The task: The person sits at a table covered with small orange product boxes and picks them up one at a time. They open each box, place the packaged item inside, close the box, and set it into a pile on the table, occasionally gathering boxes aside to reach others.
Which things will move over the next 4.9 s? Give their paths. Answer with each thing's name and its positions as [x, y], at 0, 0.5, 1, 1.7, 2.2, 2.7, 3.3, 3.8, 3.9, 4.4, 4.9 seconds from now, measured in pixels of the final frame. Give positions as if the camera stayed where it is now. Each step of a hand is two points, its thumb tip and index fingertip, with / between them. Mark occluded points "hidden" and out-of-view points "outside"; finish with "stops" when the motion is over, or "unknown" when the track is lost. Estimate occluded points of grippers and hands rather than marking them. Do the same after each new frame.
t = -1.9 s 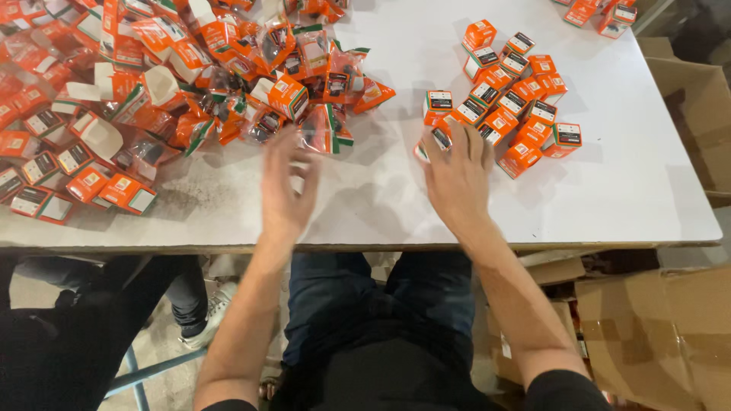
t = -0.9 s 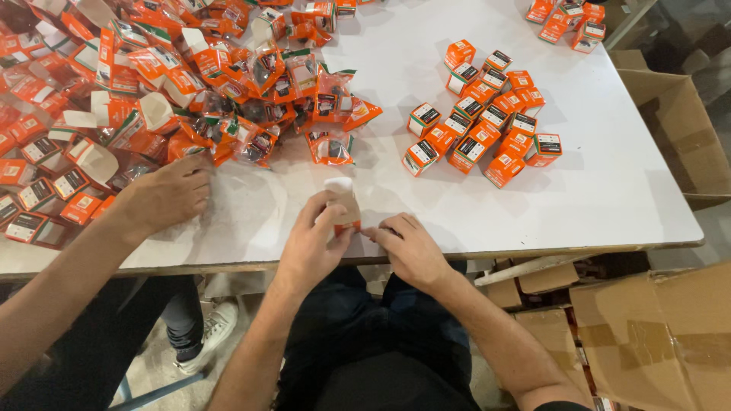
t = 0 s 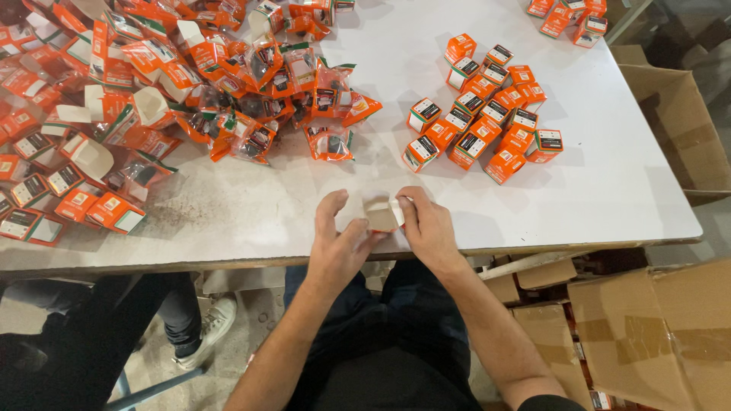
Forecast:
small orange product box: [380, 216] [387, 214] [383, 217] [385, 217] [383, 214] [385, 218] [386, 219] [411, 166] [412, 165] stops
small orange product box: [152, 110] [152, 110] [152, 110] [152, 110] [152, 110] [152, 110] [152, 110] [152, 110] [152, 110] [136, 100] [146, 101]
orange and clear plastic packet: [415, 217] [420, 222] [386, 218] [383, 221] hidden hidden hidden hidden hidden hidden hidden
orange and clear plastic packet: [330, 143] [330, 143] [330, 143] [330, 143] [330, 143] [330, 143] [330, 143] [336, 144] [357, 152] [373, 216] [381, 217]
left hand: [381, 234]/[362, 226] [384, 234]/[376, 196] [381, 241]/[379, 204] [381, 233]/[375, 212] [382, 232]/[376, 223] [380, 238]/[368, 217] [380, 236]/[378, 215] [335, 162]/[330, 134] [338, 167]/[336, 153] [142, 114]/[139, 88] [188, 129]/[180, 98]
right hand: [401, 201]/[400, 192] [402, 241]/[434, 211] [393, 235]/[394, 200] [392, 223]/[390, 210] [394, 229]/[388, 209] [391, 235]/[384, 208] [393, 231]/[386, 214] [408, 173]/[408, 149] [378, 178]/[377, 149] [367, 238]/[362, 218] [387, 222]/[366, 209]

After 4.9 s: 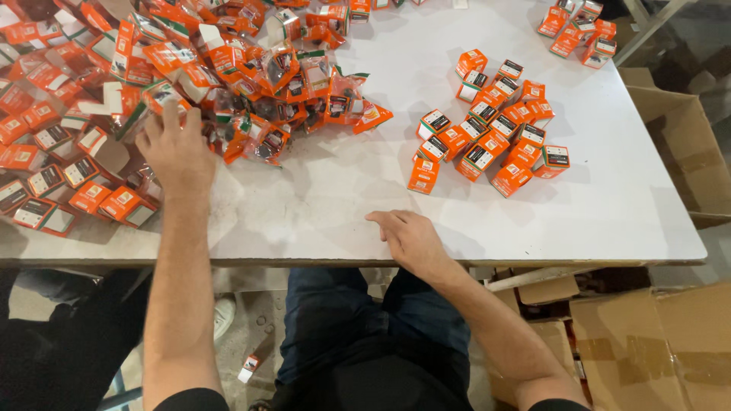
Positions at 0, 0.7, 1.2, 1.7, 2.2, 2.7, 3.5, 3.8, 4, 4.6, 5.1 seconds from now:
small orange product box: [163, 100] [320, 199] [389, 234] [382, 229] [379, 221] [379, 227] [380, 220] [380, 219] [380, 217] [385, 222] [383, 223]
orange and clear plastic packet: [389, 224] [401, 225] [407, 230] [413, 235] [419, 240] [386, 224] [385, 217] [384, 214] hidden hidden hidden
left hand: [202, 129]/[196, 99] [300, 182]/[312, 168] [364, 241]/[369, 229] [376, 255]/[366, 233] [384, 238]/[380, 200] [381, 243]/[376, 208] [372, 242]/[378, 217] [378, 239]/[377, 220] [377, 239]/[374, 222] [380, 238]/[375, 225] [385, 239]/[366, 214]
right hand: [391, 230]/[371, 216] [376, 223]/[387, 196] [404, 219]/[407, 216] [398, 211]/[405, 209] [414, 252]/[428, 225] [392, 225]/[388, 210] [385, 221]/[383, 211] [392, 229]/[389, 207] [392, 229]/[384, 211] [389, 223]/[402, 196] [389, 236]/[382, 210]

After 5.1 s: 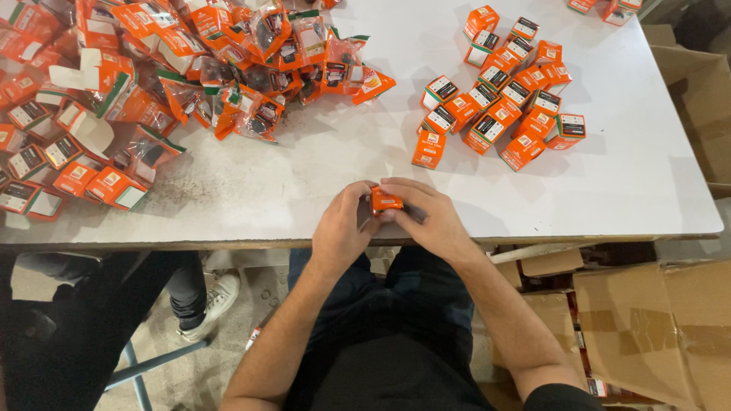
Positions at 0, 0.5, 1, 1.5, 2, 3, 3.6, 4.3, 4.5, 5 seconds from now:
small orange product box: [386, 200] [390, 202] [388, 202] [421, 128] [429, 128] stops
small orange product box: [180, 48] [180, 48] [180, 48] [180, 48] [180, 48] [378, 203] [386, 198] [384, 200] [377, 197] [387, 195]
orange and clear plastic packet: [340, 69] [340, 69] [340, 69] [341, 68] [365, 181] [416, 195] [416, 202] [417, 212] [384, 196] [386, 200]
orange and clear plastic packet: [372, 86] [372, 86] [372, 86] [372, 86] [393, 128] [379, 131] stops
left hand: [388, 216]/[368, 190] [386, 220]/[375, 191] [381, 221]/[380, 218] [338, 75]/[326, 32] [362, 172]/[355, 148] [363, 194]/[377, 176] [386, 212]/[372, 199] [390, 218]/[384, 179] [381, 219]/[379, 175] [389, 215]/[385, 180]
right hand: [392, 213]/[385, 186] [395, 211]/[387, 192] [397, 228]/[388, 203] [407, 142]/[421, 119] [359, 189]/[365, 152] [400, 191]/[404, 173] [405, 185]/[407, 177] [398, 223]/[426, 203] [375, 215]/[380, 195] [391, 202]/[392, 191]

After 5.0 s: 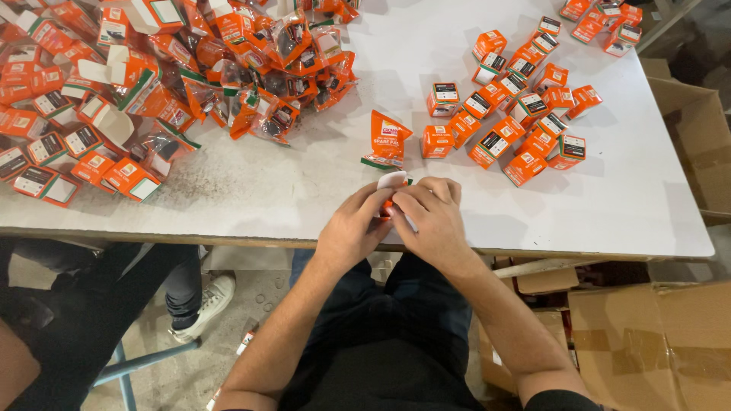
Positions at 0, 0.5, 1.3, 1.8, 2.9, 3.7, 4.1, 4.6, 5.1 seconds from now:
small orange product box: [391, 203] [393, 200] [398, 197] [401, 201] [396, 204] [398, 211] [398, 208] [422, 113] [428, 115]
orange and clear plastic packet: [389, 208] [394, 202] [400, 197] [402, 203] hidden hidden hidden hidden hidden
orange and clear plastic packet: [388, 140] [388, 140] [388, 140] [388, 140] [388, 140] [388, 140] [388, 140] [388, 140] [369, 90]
left hand: [391, 223]/[389, 188] [388, 225]/[385, 195] [387, 222]/[390, 205] [392, 225]/[396, 206] [393, 224]/[390, 204] [391, 230]/[396, 206] [383, 231]/[389, 216] [370, 218]/[369, 200] [184, 9]/[144, 1]
right hand: [394, 210]/[397, 199] [395, 220]/[394, 199] [408, 204]/[417, 176] [416, 204]/[415, 184] [405, 208]/[398, 197] [402, 221]/[401, 206] [395, 223]/[394, 198] [413, 125]/[415, 98] [348, 134]/[349, 116]

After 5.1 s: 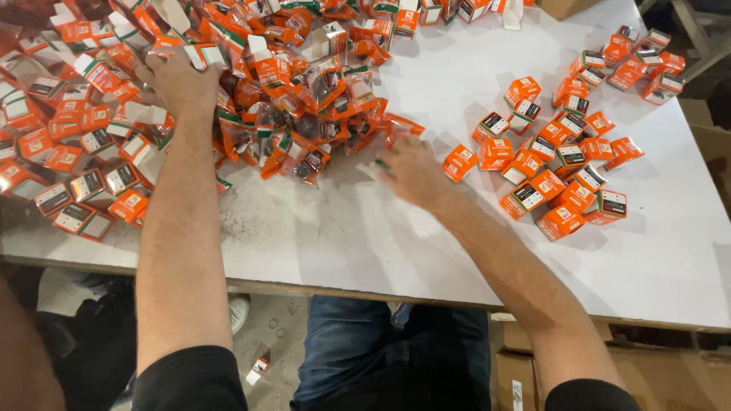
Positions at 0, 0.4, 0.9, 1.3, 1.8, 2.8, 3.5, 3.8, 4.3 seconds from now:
small orange product box: [196, 57] [290, 75] [382, 236] [418, 263] [417, 244] [421, 254] [414, 248] [416, 247] [421, 244]
orange and clear plastic packet: [399, 134] [382, 134] [433, 263] [450, 256] [447, 246] [461, 267] [432, 258] [424, 251] [421, 249]
left hand: [225, 52]/[189, 45] [317, 88]/[290, 74] [391, 250]/[371, 250] [405, 261]/[405, 248] [401, 246]/[393, 240] [420, 273]/[420, 230] [415, 266]/[409, 236] [419, 265]/[413, 232] [409, 265]/[404, 241]
right hand: [374, 171]/[376, 153] [377, 157]/[382, 121] [438, 265]/[427, 245] [433, 242]/[437, 247] [433, 238]/[440, 228] [444, 280]/[470, 245] [427, 265]/[437, 237] [424, 245]/[429, 232] [424, 261]/[427, 239]

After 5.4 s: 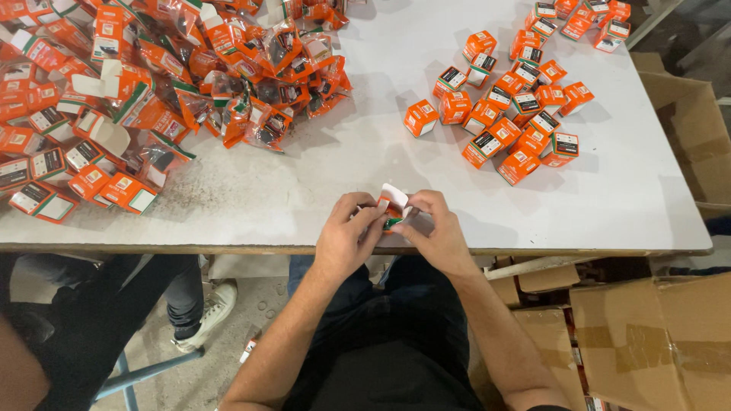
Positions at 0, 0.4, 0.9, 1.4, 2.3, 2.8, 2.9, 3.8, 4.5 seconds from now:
small orange product box: [392, 210] [389, 210] [387, 214] [392, 216] [440, 120] hidden hidden hidden hidden
bunch of closed orange boxes: [516, 110] [516, 110] [516, 110] [516, 110] [520, 105] [511, 92] [519, 87] [516, 86] [525, 80]
left hand: [386, 222]/[383, 210] [390, 232]/[386, 212] [388, 232]/[373, 219] [389, 234]/[375, 208] [388, 237]/[370, 192] [467, 149]/[493, 67] [483, 138]/[503, 61] [487, 144]/[488, 95] [215, 90]/[143, 23]
right hand: [396, 225]/[412, 199] [398, 225]/[394, 207] [396, 217]/[400, 200] [394, 227]/[392, 210] [429, 136]/[430, 108] [465, 159]/[502, 114] [470, 154]/[505, 109] [480, 161]/[514, 115] [470, 156]/[478, 123]

